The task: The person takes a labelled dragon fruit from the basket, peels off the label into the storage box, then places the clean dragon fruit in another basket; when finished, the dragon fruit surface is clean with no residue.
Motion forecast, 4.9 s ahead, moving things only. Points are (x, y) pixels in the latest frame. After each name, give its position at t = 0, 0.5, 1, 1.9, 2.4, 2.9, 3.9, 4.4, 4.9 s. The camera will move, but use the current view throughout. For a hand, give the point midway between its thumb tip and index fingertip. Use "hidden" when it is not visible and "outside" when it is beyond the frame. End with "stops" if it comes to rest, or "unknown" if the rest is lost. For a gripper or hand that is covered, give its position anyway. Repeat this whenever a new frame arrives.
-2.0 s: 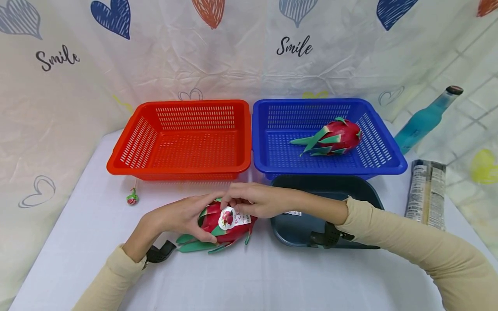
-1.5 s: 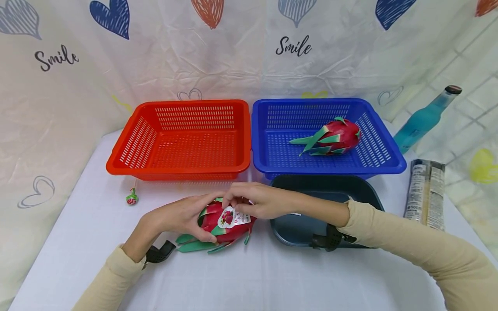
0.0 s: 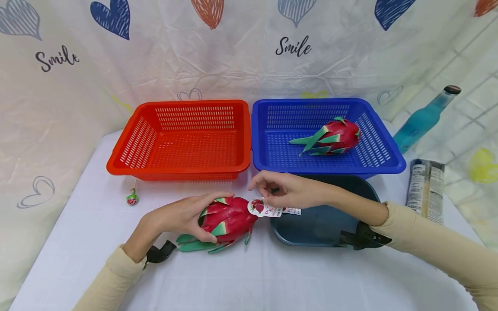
white fruit label sticker: (265, 209) (299, 210) (314, 212) (323, 216) stops
right hand: (265, 198) (298, 203) (312, 206) (323, 210) (324, 213) (326, 219) (383, 154) (396, 144) (394, 146)

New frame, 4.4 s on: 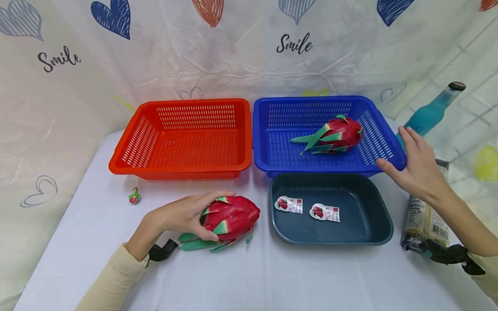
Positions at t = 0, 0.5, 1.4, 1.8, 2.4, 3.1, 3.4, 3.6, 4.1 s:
red dragon fruit with green leaves: (228, 219) (229, 220) (229, 220) (228, 222) (235, 208) (289, 137) (308, 122) (314, 125) (326, 139)
left hand: (232, 218) (232, 218) (233, 218) (233, 221) (235, 211) (293, 140) (316, 124) (326, 127) (336, 141)

